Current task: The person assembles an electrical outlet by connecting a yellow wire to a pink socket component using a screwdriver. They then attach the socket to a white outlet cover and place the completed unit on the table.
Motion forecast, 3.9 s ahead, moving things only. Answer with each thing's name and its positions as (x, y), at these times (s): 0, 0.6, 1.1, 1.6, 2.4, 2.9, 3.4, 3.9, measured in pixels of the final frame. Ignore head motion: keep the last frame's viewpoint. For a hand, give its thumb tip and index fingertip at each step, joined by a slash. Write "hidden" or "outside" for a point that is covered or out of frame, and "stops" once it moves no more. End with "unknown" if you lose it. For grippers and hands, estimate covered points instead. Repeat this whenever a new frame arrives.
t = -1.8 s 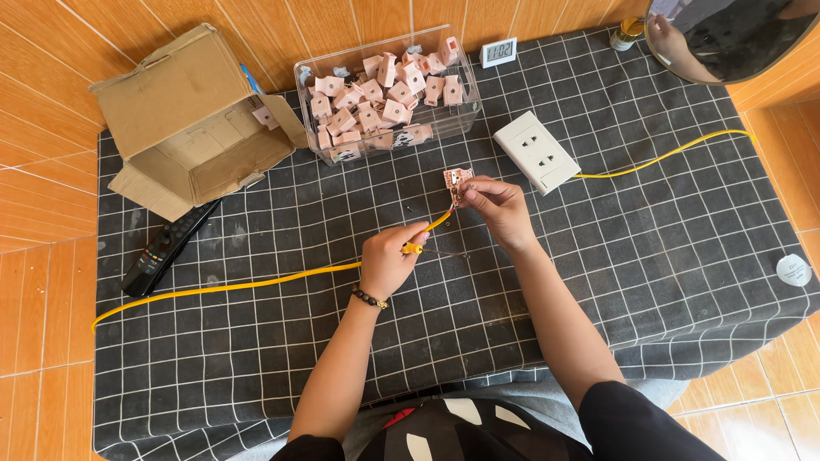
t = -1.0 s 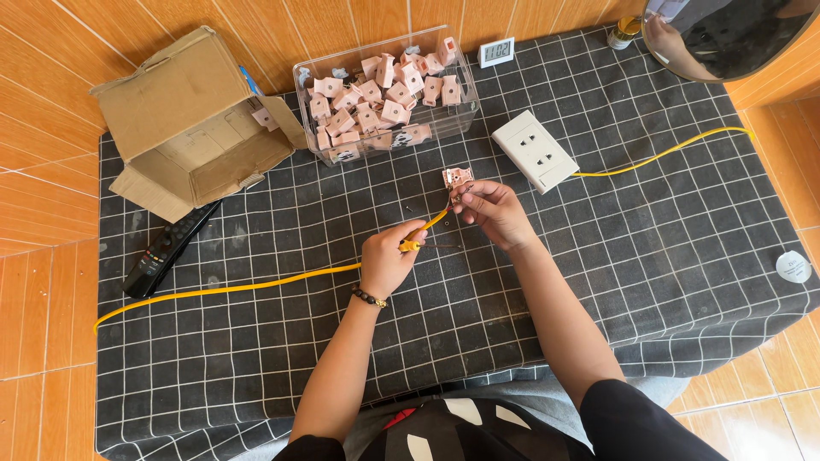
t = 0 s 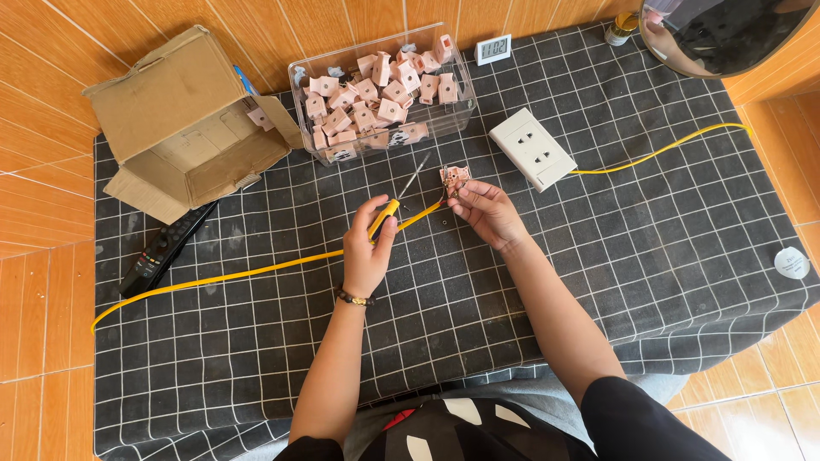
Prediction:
yellow-handled screwdriver: (393, 206) (398, 216) (399, 221) (390, 217) stops
left hand: (391, 219)/(385, 199) (394, 223)/(393, 209) (396, 223)/(397, 214) (390, 221)/(387, 210) (390, 221)/(389, 220) (387, 221)/(393, 215) (385, 219)/(388, 198) (393, 221)/(391, 202)
right hand: (459, 187)/(453, 181) (459, 188)/(453, 183) (457, 190)/(452, 185) (453, 190)/(450, 186) (449, 193)/(446, 189) stops

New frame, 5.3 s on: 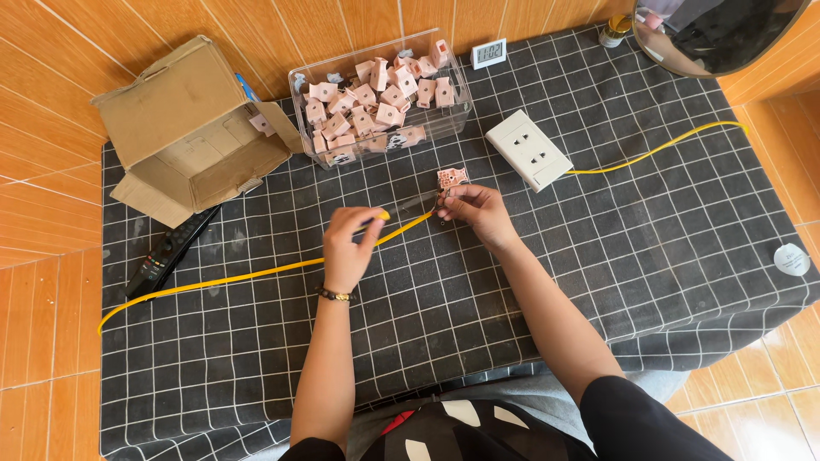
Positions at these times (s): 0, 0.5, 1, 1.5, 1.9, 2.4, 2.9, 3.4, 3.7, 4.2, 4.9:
yellow-handled screwdriver: (383, 215) (367, 207) (359, 213) stops
pink plug shell base: (445, 197) (442, 198) (451, 196) (456, 195) (461, 200) (461, 200) (461, 200) (461, 200) (461, 200) (462, 200) (465, 192)
pink plug shell cover: (452, 177) (452, 177) (452, 177) (452, 177) (456, 179) (466, 176) (475, 175) (476, 178) (476, 182) (477, 178) (480, 184)
left hand: (379, 216)/(383, 209) (373, 211)/(372, 202) (410, 231)/(414, 210) (413, 229)/(413, 222) (416, 230)/(417, 223) (418, 232)/(418, 223) stops
right hand: (442, 196)/(440, 191) (441, 198)/(438, 194) (449, 187)/(445, 181) (455, 191)/(455, 163) (463, 189)/(463, 180) (463, 189)/(462, 187) (474, 184)/(475, 180) (478, 186)/(483, 165) (481, 185)/(478, 163) (470, 177)/(479, 172) (475, 174)/(476, 169)

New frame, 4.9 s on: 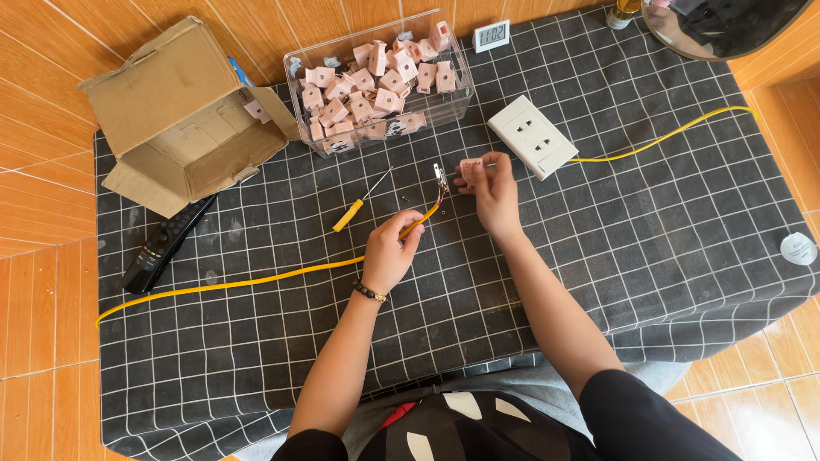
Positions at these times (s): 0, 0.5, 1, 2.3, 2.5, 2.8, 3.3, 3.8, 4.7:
yellow electrical cable: (304, 270) (305, 270) (304, 271) (307, 276) (306, 277) (305, 279) (305, 279) (306, 279) (304, 288)
pink plug shell base: (466, 182) (462, 185) (465, 178) (447, 187) (444, 185) (443, 186) (443, 185) (447, 183) (422, 209)
left hand: (420, 224)/(423, 218) (419, 225)/(421, 216) (420, 225)/(422, 206) (423, 227)/(434, 209) (419, 226)/(430, 208) (415, 225)/(423, 206) (416, 226)/(423, 208) (418, 229)/(429, 210) (410, 216)/(410, 197)
right hand: (477, 163)/(478, 158) (469, 169)/(457, 166) (467, 164)/(457, 159) (443, 183)/(430, 171) (441, 186)/(429, 170) (440, 195)/(429, 171) (434, 190)/(430, 172) (446, 180)/(436, 173) (414, 212)/(407, 206)

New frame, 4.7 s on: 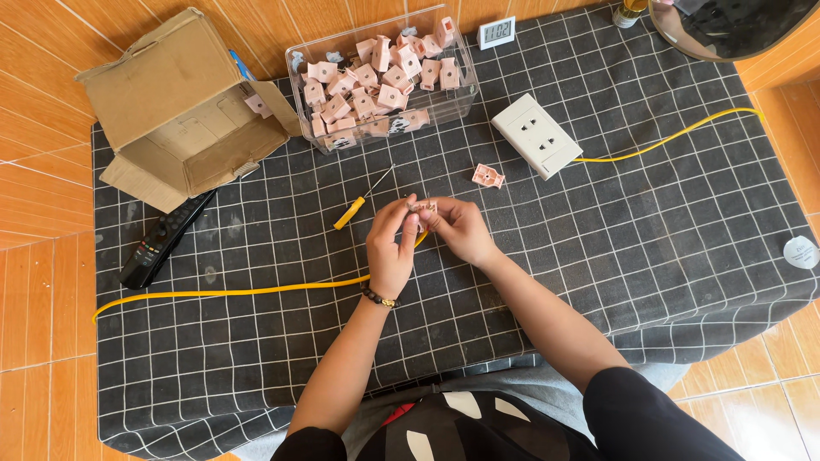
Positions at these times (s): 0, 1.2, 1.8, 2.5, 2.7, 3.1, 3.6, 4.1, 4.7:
pink plug shell base: (425, 207) (432, 204) (434, 200) (438, 195) (429, 196) (429, 201) (426, 204) stops
pink plug shell cover: (488, 177) (488, 177) (488, 177) (488, 177) (488, 177) (471, 183) (449, 192) (425, 200) (426, 203)
left hand: (413, 215)/(414, 195) (427, 219)/(420, 196) (430, 216)/(434, 208) (433, 206)/(430, 196) (490, 188)/(484, 179) (509, 157)/(500, 157) (465, 220)/(469, 197) (428, 216)/(423, 191) (424, 219)/(427, 193)
right hand: (417, 210)/(410, 205) (416, 202)/(410, 200) (423, 198)/(415, 195) (427, 185)/(419, 183) (455, 191)/(468, 175) (411, 186)/(406, 180) (425, 197)/(416, 193) stops

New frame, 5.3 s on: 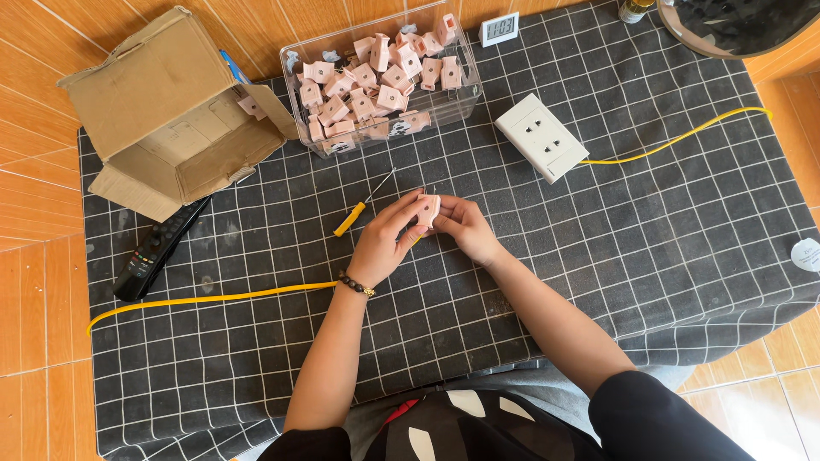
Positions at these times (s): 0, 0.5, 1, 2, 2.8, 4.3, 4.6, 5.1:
yellow electrical cable: (299, 288) (299, 286) (301, 283) (303, 312) stops
pink plug shell base: (430, 215) (433, 212) (435, 215) (405, 235) (402, 231) (410, 236) stops
pink plug shell cover: (427, 210) (432, 207) (433, 211) (405, 232) (402, 228) (410, 232) stops
left hand: (424, 227)/(430, 202) (427, 230)/(434, 203) (430, 232)/(437, 208) (405, 206)/(410, 234) (402, 201)/(404, 229) (408, 206)/(404, 236) stops
right hand: (425, 214)/(412, 200) (418, 215)/(413, 195) (418, 219)/(416, 197) (414, 236)/(406, 201) (431, 205)/(424, 200) (414, 230)/(412, 229) stops

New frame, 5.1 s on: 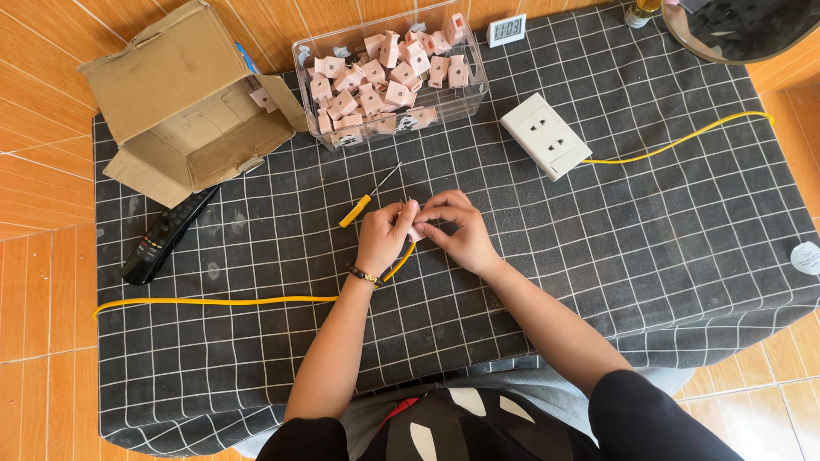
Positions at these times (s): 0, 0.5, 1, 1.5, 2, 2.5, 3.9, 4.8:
right hand: (416, 225)/(417, 220) (415, 230)/(417, 224) (416, 225)/(424, 212) (459, 211)/(461, 200) (455, 210)/(455, 200) (450, 204)/(453, 199) (418, 227)/(409, 228) (409, 237)/(410, 230)

